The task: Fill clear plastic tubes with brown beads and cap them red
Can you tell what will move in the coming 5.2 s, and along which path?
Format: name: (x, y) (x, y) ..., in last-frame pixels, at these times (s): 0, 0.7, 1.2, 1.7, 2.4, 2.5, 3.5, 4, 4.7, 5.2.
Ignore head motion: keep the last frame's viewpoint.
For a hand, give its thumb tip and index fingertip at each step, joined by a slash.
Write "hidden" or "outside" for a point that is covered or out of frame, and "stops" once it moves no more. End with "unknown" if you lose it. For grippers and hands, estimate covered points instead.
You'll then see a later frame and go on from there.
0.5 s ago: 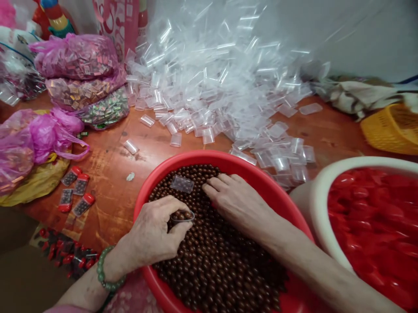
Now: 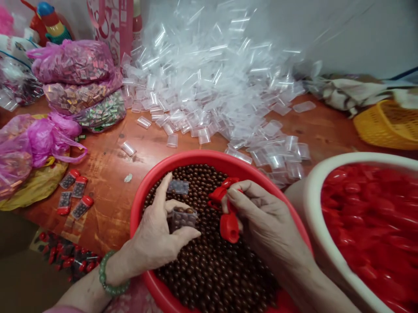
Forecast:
clear plastic tube: (184, 219) (188, 227) (176, 217) (170, 213) (168, 213) (168, 213) (166, 217) (170, 229) (164, 273) hidden
red plastic cap: (229, 226) (195, 216) (193, 213) (183, 206) (178, 205) (176, 204) (172, 204) (171, 206) (163, 251) hidden
left hand: (196, 231)/(171, 176) (203, 241)/(192, 187) (198, 235)/(192, 196) (201, 234)/(200, 203) (193, 230)/(197, 199) (193, 232)/(199, 200) (194, 228)/(196, 211) (188, 207)/(197, 216) (160, 225)/(185, 228) (112, 203)/(109, 200)
right hand: (226, 187)/(230, 201) (194, 197)/(204, 200) (197, 214)/(184, 206) (188, 208)/(176, 198) (183, 208)/(173, 200) (182, 207)/(172, 200) (165, 229)/(173, 193) (174, 226)/(175, 197) (177, 259)/(159, 242) (185, 196)/(179, 187)

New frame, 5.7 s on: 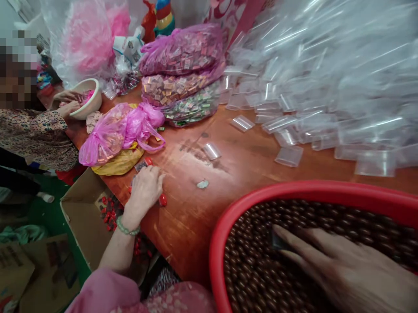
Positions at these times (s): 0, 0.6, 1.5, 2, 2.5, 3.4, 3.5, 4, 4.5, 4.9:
clear plastic tube: hidden hidden (333, 292) (339, 297) (322, 271) (309, 267) (309, 265) (306, 256) (296, 250) (289, 245)
red plastic cap: hidden hidden hidden outside (411, 283) (387, 288) (388, 292) (407, 286) (358, 271) (371, 268)
left hand: (165, 176)/(164, 175) (249, 199)/(259, 195) (350, 312)/(359, 298) outside (370, 299)/(362, 288) (361, 304)/(367, 295) (361, 299)/(367, 285) (350, 280)/(350, 270) (363, 295)/(335, 254) (333, 273)/(325, 250)

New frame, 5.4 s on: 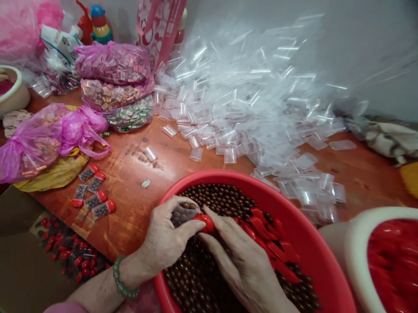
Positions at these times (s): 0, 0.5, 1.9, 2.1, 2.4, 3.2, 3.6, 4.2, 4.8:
clear plastic tube: (185, 214) (194, 222) (198, 231) (194, 225) (193, 224) hidden hidden hidden (119, 184)
red plastic cap: (205, 223) (218, 216) (208, 218) (202, 213) (200, 211) (169, 241) (146, 215) (125, 191) (125, 191)
clear plastic tube: (150, 154) (150, 154) (150, 154) (150, 154) (150, 154) (150, 154) (150, 154) (156, 141) (193, 192)
red plastic cap: hidden hidden hidden hidden hidden hidden hidden (258, 219) (245, 219)
left hand: (205, 221)/(199, 210) (219, 233)/(214, 229) (229, 242)/(212, 248) (212, 225)/(208, 246) (209, 225)/(207, 247) (157, 224)/(168, 247) (144, 158)/(133, 156) (163, 147)/(162, 126) (203, 227)/(195, 232)
right hand: (205, 232)/(200, 205) (223, 225)/(220, 210) (213, 225)/(204, 218) (193, 256)/(199, 206) (190, 232)/(195, 201) (186, 246)/(171, 230) (243, 211)/(231, 200) (258, 224)/(251, 213) (247, 220)/(246, 221)

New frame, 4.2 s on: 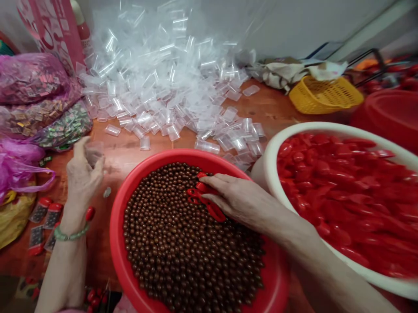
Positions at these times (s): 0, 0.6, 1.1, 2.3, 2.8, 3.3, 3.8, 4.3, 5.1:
clear plastic tube: (93, 156) (140, 192) (194, 233) (171, 217) (164, 210) (160, 210) (160, 205) (161, 206) (157, 206)
red plastic cap: (204, 188) (197, 192) (196, 193) (184, 212) (179, 208) (165, 205) (175, 183) (164, 193) (158, 200)
left hand: (104, 159)/(94, 139) (168, 215)/(164, 223) (197, 239)/(204, 236) (180, 229)/(186, 223) (171, 218)/(177, 213) (170, 219)/(173, 214) (173, 217)/(172, 209) (173, 215)/(174, 208) (175, 212)/(170, 212)
right hand: (205, 192)/(199, 185) (198, 192)/(199, 193) (198, 194)/(194, 193) (191, 219)/(181, 211) (191, 215)/(170, 215) (175, 211)/(161, 205) (179, 181)/(166, 169) (166, 198)/(157, 183) (167, 206)/(146, 193)

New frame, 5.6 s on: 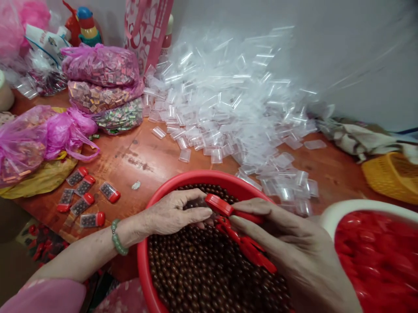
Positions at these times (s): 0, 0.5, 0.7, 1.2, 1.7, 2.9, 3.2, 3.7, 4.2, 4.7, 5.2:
clear plastic tube: (198, 207) (193, 206) (192, 207) (189, 213) hidden (196, 206) (201, 207) (187, 225) hidden hidden hidden
red plastic cap: (219, 205) (204, 201) (201, 205) (196, 209) (203, 200) (201, 196) (206, 196) (189, 209) hidden hidden hidden
clear plastic tube: hidden hidden hidden hidden hidden hidden hidden hidden hidden (211, 150) (230, 158)
left hand: (225, 216)/(218, 215) (225, 229)/(208, 213) (223, 231)/(204, 216) (210, 193)/(202, 212) (205, 183)/(206, 201) (215, 216)/(214, 213) (221, 216)/(224, 211) (192, 189)/(205, 215) unknown
right hand: (231, 216)/(232, 210) (220, 220)/(215, 197) (221, 228)/(208, 203) (217, 228)/(194, 204) (217, 201)/(224, 196) (191, 216)/(199, 182) (190, 213)/(203, 184) (183, 227)/(187, 195) (228, 171)/(223, 171) (204, 152)/(206, 148) (227, 157)/(218, 145)

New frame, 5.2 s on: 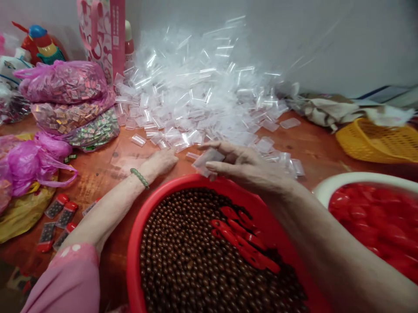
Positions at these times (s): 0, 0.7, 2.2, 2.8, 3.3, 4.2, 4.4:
clear plastic tube: (208, 163) hidden (205, 267) (221, 268) (196, 256) (187, 253) (189, 246)
clear plastic tube: (163, 168) (159, 175) (174, 209) (181, 219) stops
left hand: (177, 167)/(178, 164) (157, 176)/(156, 175) (172, 224)/(174, 203) (213, 271)/(217, 264) (201, 270)/(199, 260) (194, 266)/(201, 263) (192, 256)/(198, 248)
right hand: (204, 164)/(195, 150) (191, 214)/(172, 209) (178, 260)/(195, 261) (197, 259)/(211, 278) (211, 270)/(200, 269) (194, 271)/(207, 275) (202, 265)/(222, 274)

